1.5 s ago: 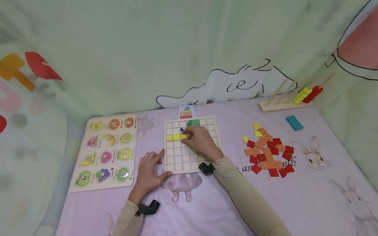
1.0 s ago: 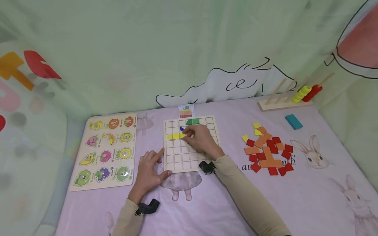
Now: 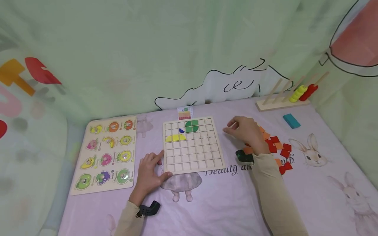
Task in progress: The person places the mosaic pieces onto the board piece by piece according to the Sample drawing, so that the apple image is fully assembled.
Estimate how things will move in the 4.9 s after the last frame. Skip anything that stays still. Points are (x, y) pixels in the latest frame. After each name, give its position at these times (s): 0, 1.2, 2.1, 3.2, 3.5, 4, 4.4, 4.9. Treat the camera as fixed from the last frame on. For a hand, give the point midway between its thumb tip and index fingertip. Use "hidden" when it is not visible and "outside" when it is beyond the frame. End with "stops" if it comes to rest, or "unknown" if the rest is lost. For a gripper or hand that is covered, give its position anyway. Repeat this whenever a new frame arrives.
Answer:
right hand: (235, 129) (242, 131) (197, 134) (197, 136) (198, 136) (225, 121) (264, 126) (259, 123)

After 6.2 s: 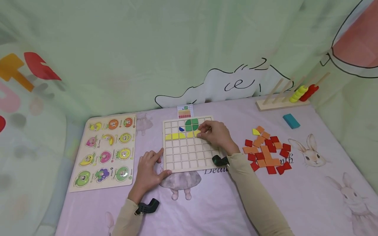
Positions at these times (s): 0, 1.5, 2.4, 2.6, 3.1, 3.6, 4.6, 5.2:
yellow mosaic piece: (256, 132) (253, 129) (204, 131) stops
orange square tile: (260, 129) (260, 129) (260, 129) (260, 129) (260, 129) (260, 129) (259, 129) (217, 132)
right hand: (207, 133) (261, 132) (215, 131) (214, 132) (214, 133) (233, 125) (267, 130) (227, 131)

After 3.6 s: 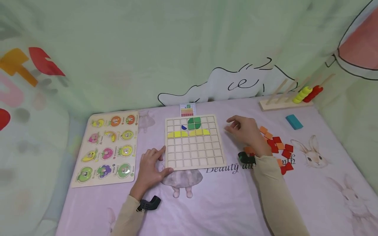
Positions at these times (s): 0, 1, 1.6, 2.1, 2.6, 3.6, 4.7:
orange square tile: (263, 130) (262, 129) (220, 131) (208, 139) stops
right hand: (235, 125) (270, 130) (229, 131) (218, 139) (218, 138) (281, 139) (274, 140)

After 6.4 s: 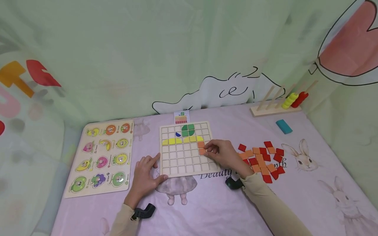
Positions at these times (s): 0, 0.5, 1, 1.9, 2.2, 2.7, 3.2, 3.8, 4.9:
orange square tile: (256, 151) (256, 151) (256, 151) (246, 143) (228, 139) (196, 145) stops
orange square tile: (237, 156) (237, 156) (237, 156) (237, 156) (237, 156) (237, 156) (237, 156) hidden (229, 146)
right hand: (213, 152) (234, 144) (260, 151) (254, 144) (235, 138) (204, 146) (203, 146) (226, 140) (236, 145)

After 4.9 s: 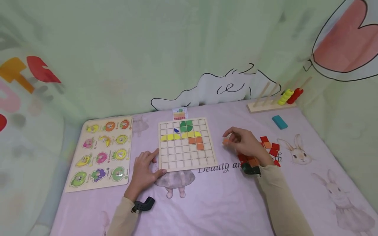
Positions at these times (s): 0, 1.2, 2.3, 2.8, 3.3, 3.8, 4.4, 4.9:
orange square tile: (226, 141) (193, 147) stops
orange square tile: (239, 151) (239, 151) (239, 151) (239, 151) (241, 150) (238, 150) (210, 132) (186, 140)
right hand: (233, 141) (203, 148) (203, 149) (210, 143) (250, 149) (247, 150) (217, 132) (195, 140)

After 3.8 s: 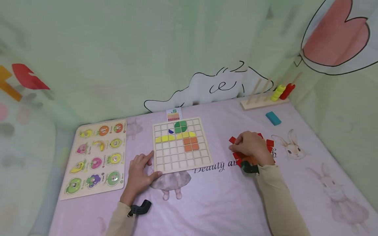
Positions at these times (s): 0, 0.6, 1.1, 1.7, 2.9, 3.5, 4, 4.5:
orange square tile: (233, 148) (204, 132) (181, 140) stops
right hand: (241, 148) (211, 132) (190, 141) (188, 142) (253, 139) (259, 142) stops

